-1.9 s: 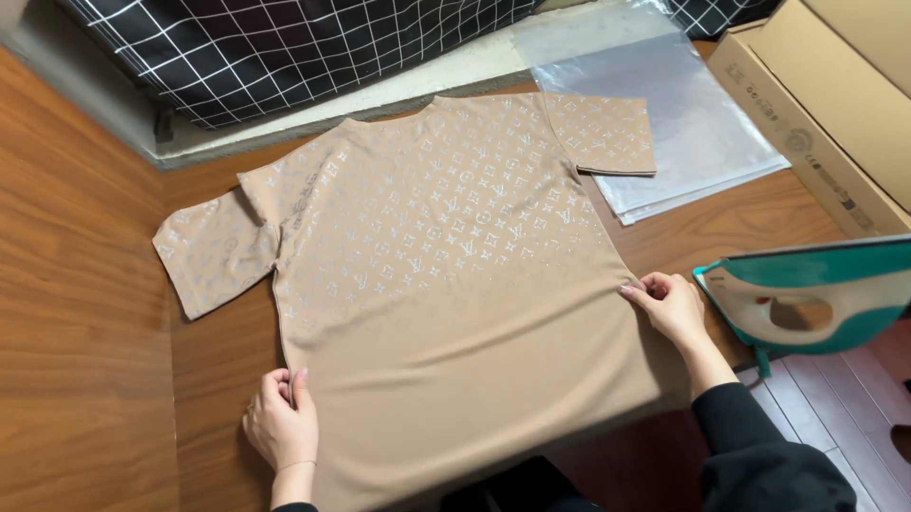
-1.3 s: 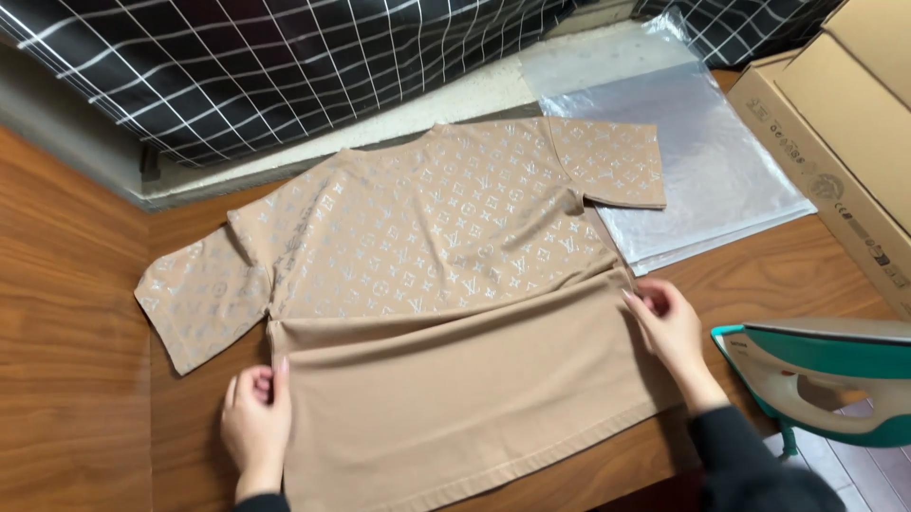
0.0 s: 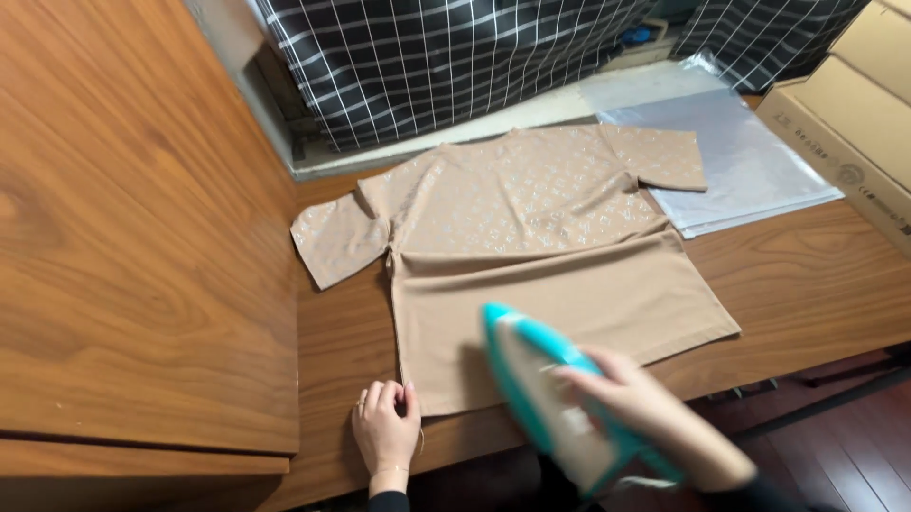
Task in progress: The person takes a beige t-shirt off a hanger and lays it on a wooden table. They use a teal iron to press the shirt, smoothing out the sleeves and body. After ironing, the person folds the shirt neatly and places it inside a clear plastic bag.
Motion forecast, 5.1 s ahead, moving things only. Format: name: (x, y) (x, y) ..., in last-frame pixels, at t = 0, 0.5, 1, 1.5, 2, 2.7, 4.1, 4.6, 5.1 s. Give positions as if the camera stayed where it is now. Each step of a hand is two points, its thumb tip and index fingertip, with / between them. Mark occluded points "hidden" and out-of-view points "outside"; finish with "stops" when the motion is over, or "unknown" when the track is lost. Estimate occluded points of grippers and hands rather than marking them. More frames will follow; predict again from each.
teal and white iron: (562, 405) (494, 398) (735, 373) (741, 354) (715, 329) (488, 400) (872, 205) (868, 215) (852, 227)
left hand: (409, 384)/(401, 406) (401, 388)/(397, 405) (394, 386)/(395, 403) (568, 361)/(561, 350) (774, 351)/(767, 349) (499, 423)/(503, 414) unknown
right hand: (560, 372)/(557, 376) (479, 369)/(488, 375) (741, 324)/(749, 354) (747, 313)/(757, 346) (762, 301)/(735, 303) (735, 306)/(711, 314) (868, 255)/(877, 233) (840, 260)/(849, 243) (701, 262)/(700, 253)

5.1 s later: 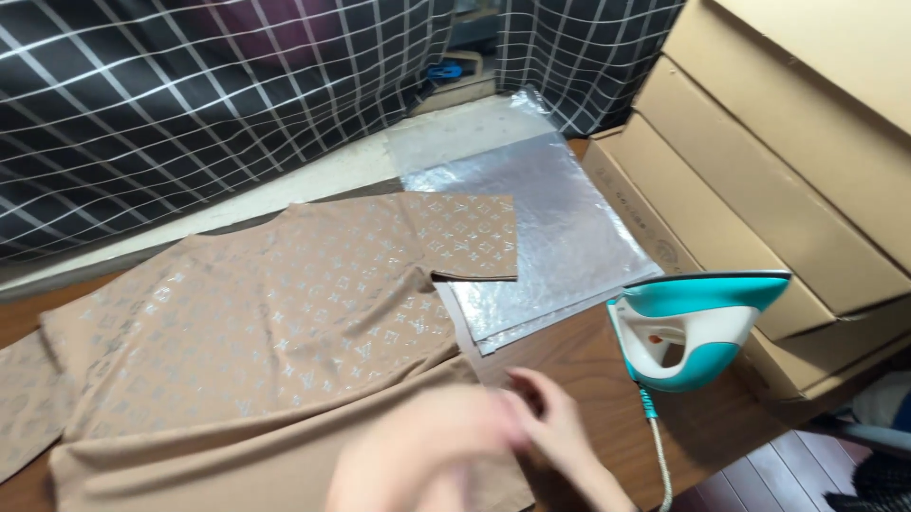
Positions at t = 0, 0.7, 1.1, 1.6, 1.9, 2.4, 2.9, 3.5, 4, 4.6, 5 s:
beige patterned t-shirt: (270, 405) (184, 484) outside outside outside outside outside outside (290, 361) (302, 314) (319, 329)
left hand: (437, 419)/(481, 376) (361, 433)/(363, 394) outside unknown
right hand: (505, 393)/(509, 373) (394, 488)/(390, 490) outside outside outside outside outside (533, 226)/(542, 225) (441, 207)/(466, 218) (500, 234)/(523, 235) (567, 224)/(591, 217)

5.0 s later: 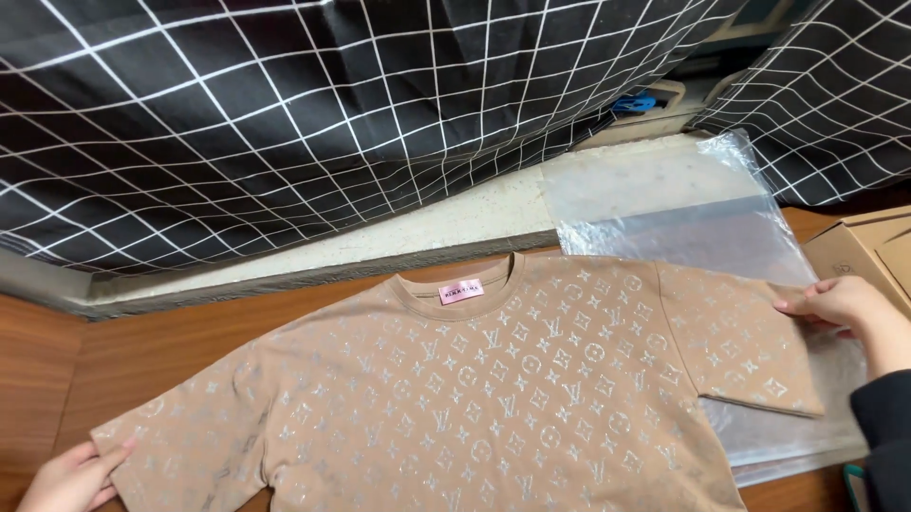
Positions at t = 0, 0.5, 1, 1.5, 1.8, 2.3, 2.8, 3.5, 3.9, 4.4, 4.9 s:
beige patterned t-shirt: (484, 420) (501, 495) (516, 495) (514, 458) (514, 458) (514, 458) (514, 458) (501, 459) (503, 469) (500, 443) (501, 441)
left hand: (133, 440)/(130, 443) (149, 425)/(142, 403) (394, 399)/(374, 382) (358, 351)/(302, 325) (351, 339)/(294, 322) (475, 375)/(443, 331) (361, 425)/(303, 396) (437, 390)/(423, 353) (548, 303)/(574, 318) (563, 350)/(530, 337) (538, 370)/(492, 344)
right hand: (769, 305)/(812, 306) (561, 444)/(568, 388) (552, 463)/(554, 424) (551, 454)/(555, 417) (552, 456)/(555, 417) (554, 458)/(559, 422) (580, 464)/(567, 444) (794, 331)/(801, 315) (604, 401)/(593, 356) (602, 312)/(623, 280) (599, 314)/(619, 279)

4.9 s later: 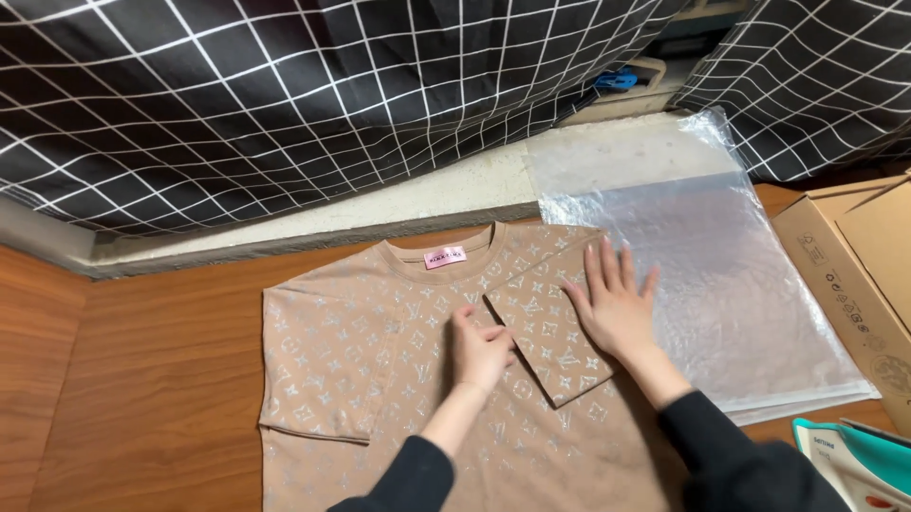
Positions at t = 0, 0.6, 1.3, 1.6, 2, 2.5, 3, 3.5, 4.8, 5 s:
beige patterned t-shirt: (470, 398) (467, 398) (498, 492) outside outside outside outside outside outside outside
left hand: (507, 334)/(467, 311) (298, 301)/(277, 307) unknown
right hand: (565, 282)/(587, 251) (592, 263)/(609, 249) outside outside (674, 432)/(689, 433) (656, 417)/(672, 409) (491, 392)/(502, 388) outside/(244, 457) (485, 511)/(494, 455) (491, 496)/(522, 440)

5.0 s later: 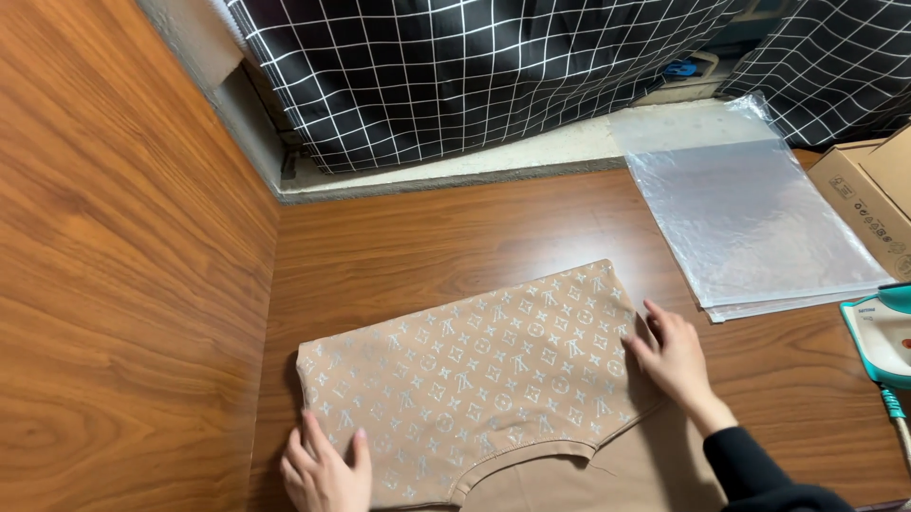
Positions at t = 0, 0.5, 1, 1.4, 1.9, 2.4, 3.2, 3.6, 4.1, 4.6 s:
beige patterned t-shirt: (491, 412) (497, 401) (524, 394) (520, 390) (521, 393) (521, 393) (521, 393) (514, 389) (510, 350) (518, 340)
left hand: (360, 433)/(304, 413) (330, 345)/(312, 352) (332, 457)/(349, 441) (352, 439)/(315, 417) (412, 411)/(400, 380) (471, 366)/(448, 333) (470, 409)/(451, 365) (402, 409)/(371, 371) (444, 485)/(462, 454) (490, 500)/(496, 489)
right hand: (628, 338)/(647, 302) (619, 281)/(624, 263) (734, 379)/(693, 365) (686, 376)/(690, 344) (634, 353)/(650, 321) (576, 336)/(581, 309) (568, 391)/(571, 349) (583, 443)/(592, 393) (582, 303)/(584, 265) outside/(499, 455)

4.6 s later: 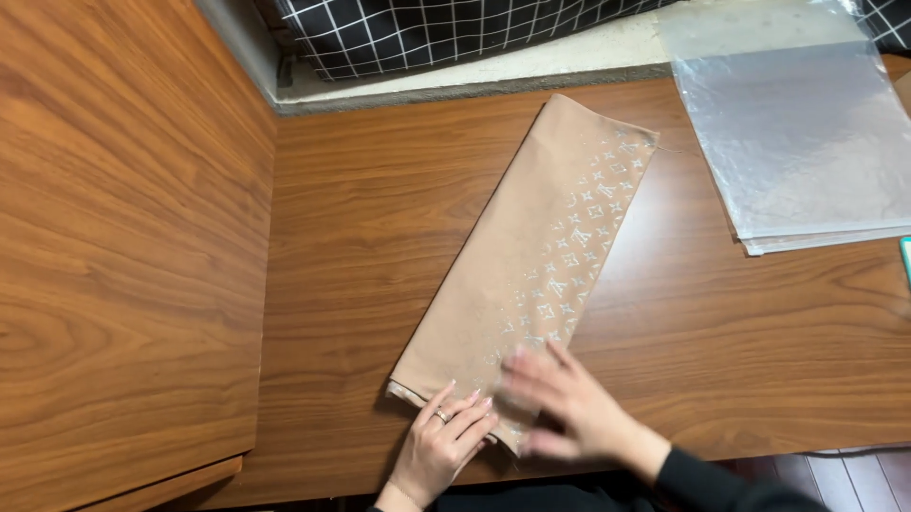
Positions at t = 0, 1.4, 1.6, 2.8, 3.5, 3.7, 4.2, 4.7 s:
beige patterned t-shirt: (527, 270) (573, 309) (575, 305) (476, 313) (495, 306) (495, 306) (492, 303) (426, 257)
left hand: (488, 426)/(494, 416) (525, 280)/(502, 266) (519, 313)/(493, 295) (450, 344)/(385, 298) (484, 288)/(439, 248) (452, 293)/(401, 256) (593, 344)/(576, 279) (466, 330)/(488, 267)
right hand: (519, 445)/(498, 385) (624, 264)/(628, 267) (628, 261)/(650, 242) (519, 277)/(531, 229) (517, 260)/(525, 215) (526, 257)/(538, 211) (715, 243)/(755, 217) (745, 229)/(741, 244)

